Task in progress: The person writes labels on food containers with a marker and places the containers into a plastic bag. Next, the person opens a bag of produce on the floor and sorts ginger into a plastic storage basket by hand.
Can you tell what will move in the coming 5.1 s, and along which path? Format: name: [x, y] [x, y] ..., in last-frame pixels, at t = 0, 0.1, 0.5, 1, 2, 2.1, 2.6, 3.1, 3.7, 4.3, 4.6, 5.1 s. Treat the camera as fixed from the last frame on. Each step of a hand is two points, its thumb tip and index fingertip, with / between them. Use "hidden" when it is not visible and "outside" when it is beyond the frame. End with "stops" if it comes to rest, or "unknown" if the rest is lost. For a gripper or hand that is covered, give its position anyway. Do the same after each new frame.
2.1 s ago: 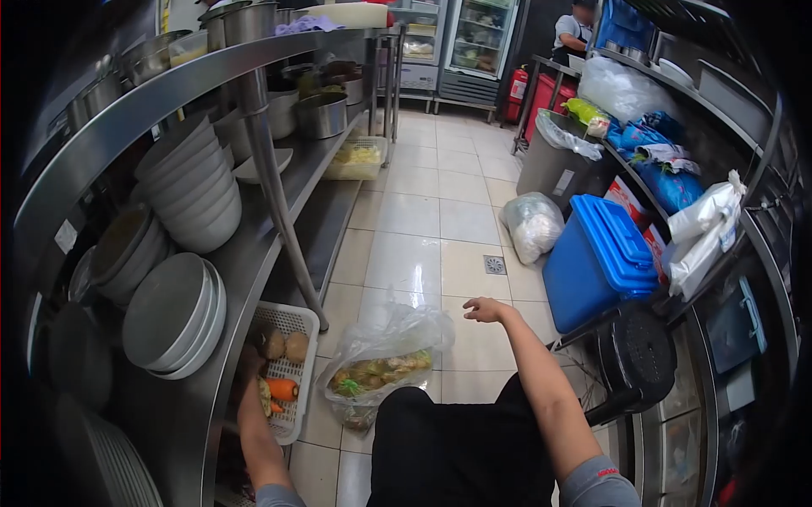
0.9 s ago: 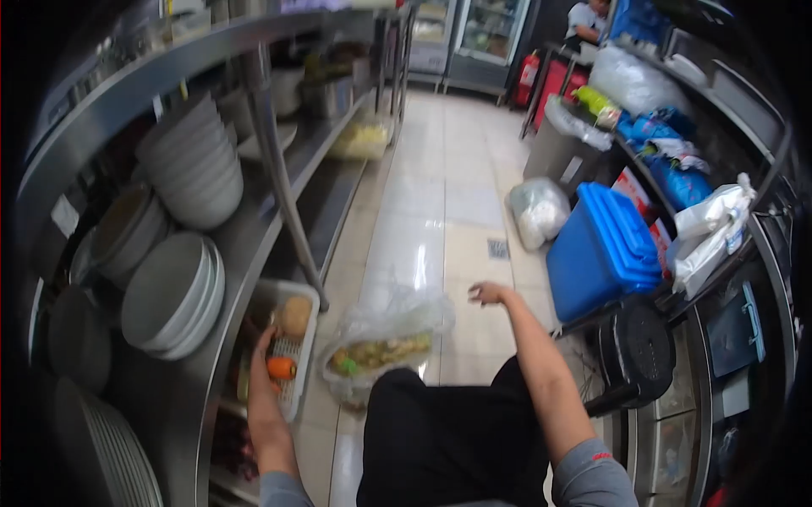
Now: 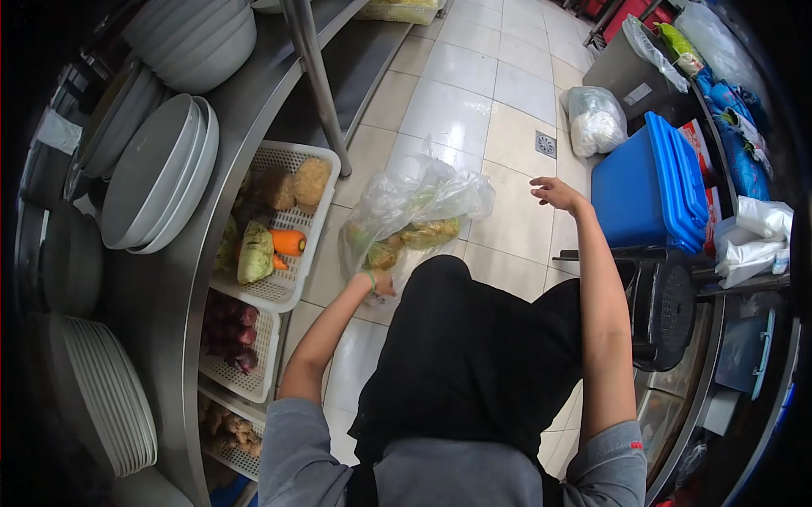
yellow-green bag of potatoes: [401, 240] [411, 238] [406, 236] [407, 232] [407, 234] [410, 236] [291, 446] [375, 236] [377, 235] [377, 257] [392, 253] [392, 259]
left hand: [392, 293]/[387, 292] [392, 263]/[386, 261] [373, 234]/[372, 233] [360, 242]/[357, 235] [373, 239]/[376, 234] [375, 236]/[375, 230] [175, 347]/[102, 322] [149, 276]/[113, 285] [361, 234]/[360, 228] [364, 268]/[361, 257] [363, 264]/[362, 259] [375, 273]/[379, 268]
right hand: [530, 193]/[529, 185] [527, 192]/[524, 184] [511, 188]/[512, 178] [519, 193]/[520, 183] [497, 191]/[497, 178] [498, 192]/[499, 180] [414, 165]/[403, 154] [419, 230]/[418, 230] [398, 223]/[391, 217] [375, 261]/[370, 257] [380, 249]/[377, 249] [392, 273]/[386, 269]

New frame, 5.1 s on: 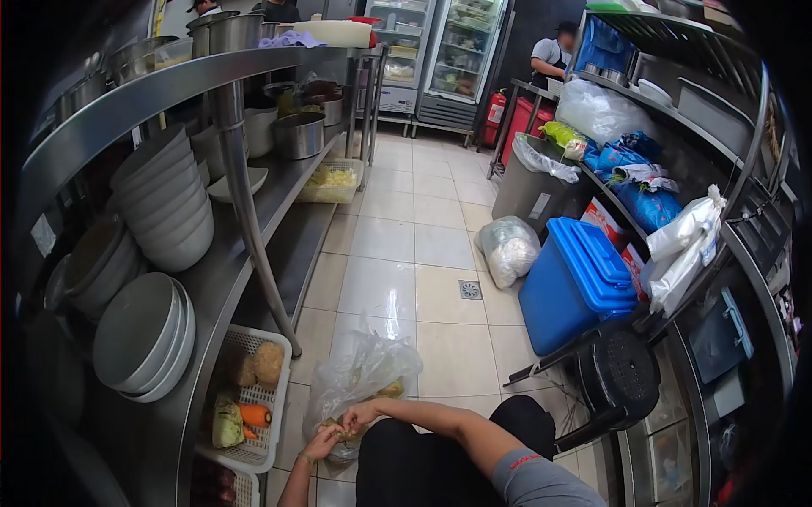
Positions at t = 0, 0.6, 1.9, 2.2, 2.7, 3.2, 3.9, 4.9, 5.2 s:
clear plastic bag: [363, 378] [363, 378] [363, 378] [344, 384] [356, 377] stops
yellow-green bag of potatoes: [349, 421] [354, 420] [339, 435] [356, 422] [359, 424] [362, 420] [353, 427] [362, 421] [365, 420]
left hand: [339, 437]/[342, 433] [342, 437]/[345, 435] [315, 458]/[309, 453] [351, 436]/[352, 431] [364, 425]/[364, 419] [367, 429]/[366, 425] [307, 411]/[297, 386] [345, 423]/[343, 415] [349, 439]/[348, 438]
right hand: [354, 434]/[348, 432] [358, 439]/[358, 437] [381, 401]/[373, 399] [379, 381]/[366, 376] [416, 414]/[396, 401] [422, 406]/[403, 389] [419, 392]/[397, 363] [404, 407]/[384, 388] [403, 408]/[385, 390]

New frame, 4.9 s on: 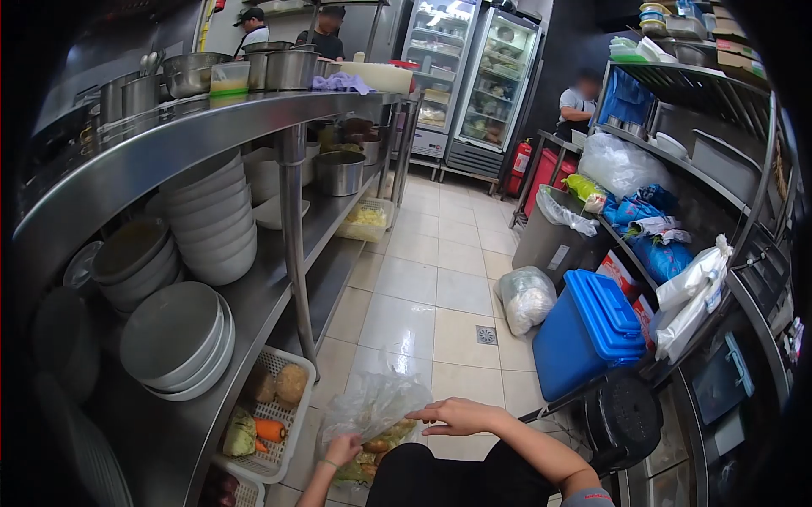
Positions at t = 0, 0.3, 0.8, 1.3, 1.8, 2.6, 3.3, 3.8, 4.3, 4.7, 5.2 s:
brown potato: hidden hidden hidden hidden hidden hidden hidden [376, 444] [264, 384] [259, 409] [259, 409]
left hand: [358, 447]/[357, 440] [359, 464]/[357, 463] [366, 458]/[364, 456] [335, 440]/[336, 438] [376, 451]/[374, 449] [391, 463]/[383, 453] [397, 461]/[391, 454] [381, 454]/[368, 437] [274, 397]/[255, 377] [259, 393]/[251, 383] [305, 415]/[302, 407]
right hand: [425, 433]/[408, 415] [424, 434]/[408, 417] [420, 442]/[401, 424] [432, 420]/[417, 408] [433, 423]/[420, 412] [439, 425]/[425, 413] [439, 429]/[425, 417] [436, 429]/[420, 415] [432, 430]/[416, 417] stops

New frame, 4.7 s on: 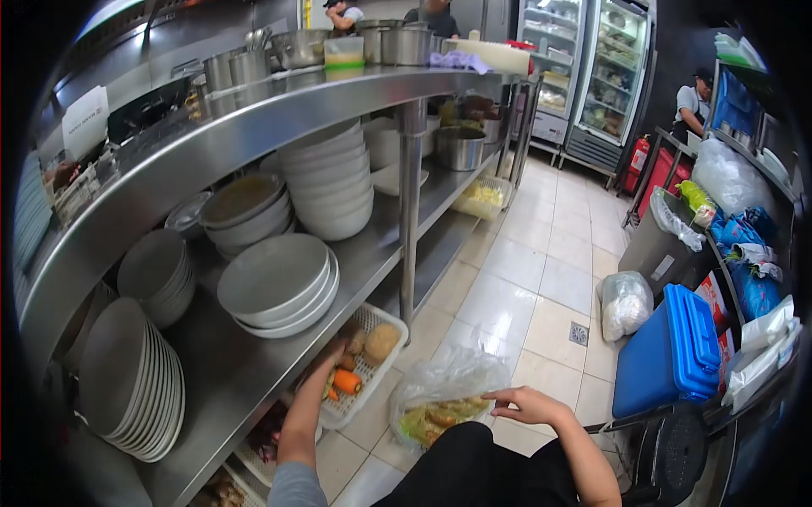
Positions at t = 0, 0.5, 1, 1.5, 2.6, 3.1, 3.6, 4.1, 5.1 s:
yellow-green bag of potatoes: [439, 420] [439, 420] [442, 417] [448, 416] [433, 427] [432, 432] [427, 434] stops
left hand: [347, 344]/[342, 334] [385, 373]/[385, 365] [426, 429]/[424, 430] [426, 423]/[423, 423] [420, 439]/[417, 435] [413, 435]/[410, 434] [411, 440]/[410, 438] [412, 447]/[405, 441] [407, 447]/[401, 442]
right hand: [494, 413]/[486, 398] [494, 413]/[486, 398] [494, 418]/[486, 402] [492, 416]/[483, 402] [466, 407]/[457, 387] [471, 408]/[465, 387] [467, 413]/[460, 393] [467, 420]/[460, 400] [460, 428]/[453, 407]

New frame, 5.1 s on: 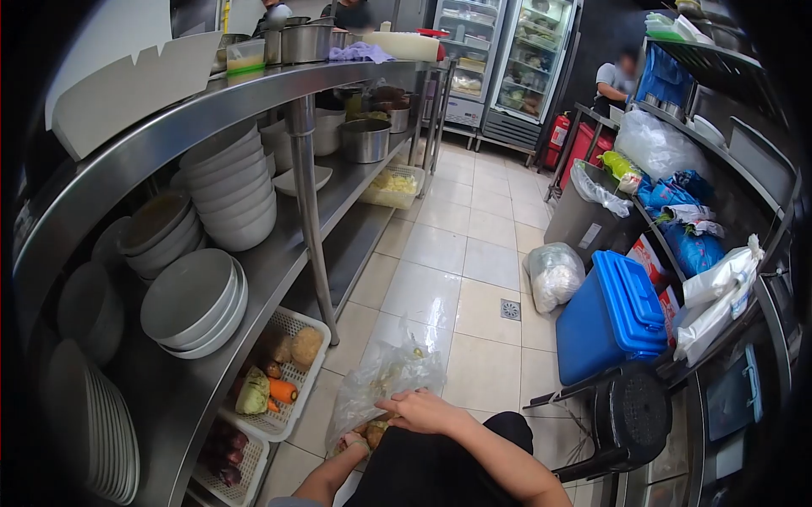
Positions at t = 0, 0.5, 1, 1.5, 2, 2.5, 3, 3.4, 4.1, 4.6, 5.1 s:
yellow-green bag of potatoes: [368, 435] [369, 430] [371, 426] [358, 418] [366, 419] [361, 413] [361, 413] [361, 413] [359, 431] stops
brown potato: hidden hidden hidden hidden hidden [354, 436] [275, 352] [255, 346] [255, 346] [255, 346] hidden
brown potato: hidden hidden hidden hidden hidden [369, 422] [369, 422] [369, 422] hidden hidden [271, 343]
left hand: [358, 447]/[352, 444] [359, 440]/[359, 436] [358, 445]/[356, 446] [354, 448]/[359, 428] [351, 448]/[349, 428] [357, 450]/[349, 426] [287, 362]/[264, 342] [338, 389]/[336, 378] [378, 437]/[378, 428] [379, 456]/[377, 434] [279, 353]/[261, 337]

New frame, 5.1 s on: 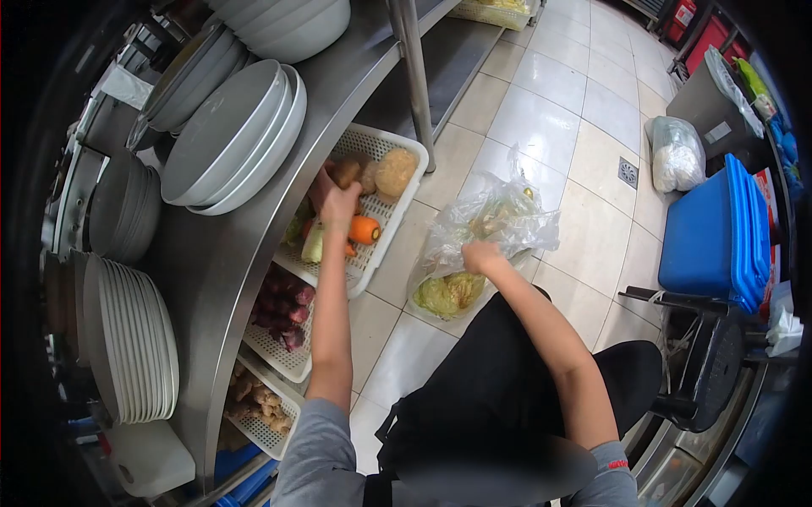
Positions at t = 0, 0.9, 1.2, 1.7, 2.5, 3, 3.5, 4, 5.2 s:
yellow-green bag of potatoes: [449, 290] [475, 262] [474, 259] [471, 264] [481, 270] [474, 274] [468, 274] [459, 274] [468, 274]
brown potato: hidden hidden hidden [451, 283] [356, 157] [357, 151] stops
large yellow potato: hidden hidden hidden hidden hidden [480, 272] [477, 272] [474, 272] [453, 302]
left hand: [357, 184]/[333, 166] [448, 272]/[443, 252] [447, 281]/[445, 256] [449, 290]/[444, 273] [355, 147]/[354, 146] [457, 243]/[457, 231] [483, 285]/[475, 262] [480, 280]/[461, 267] [437, 304]/[450, 288]
right hand: [472, 266]/[467, 258] [484, 262]/[475, 256] [477, 268]/[469, 256] [474, 269]/[469, 258] [477, 269]/[479, 258] [497, 266]/[499, 267] [496, 271]/[495, 272] [507, 276]/[506, 278] [505, 262]/[503, 263]

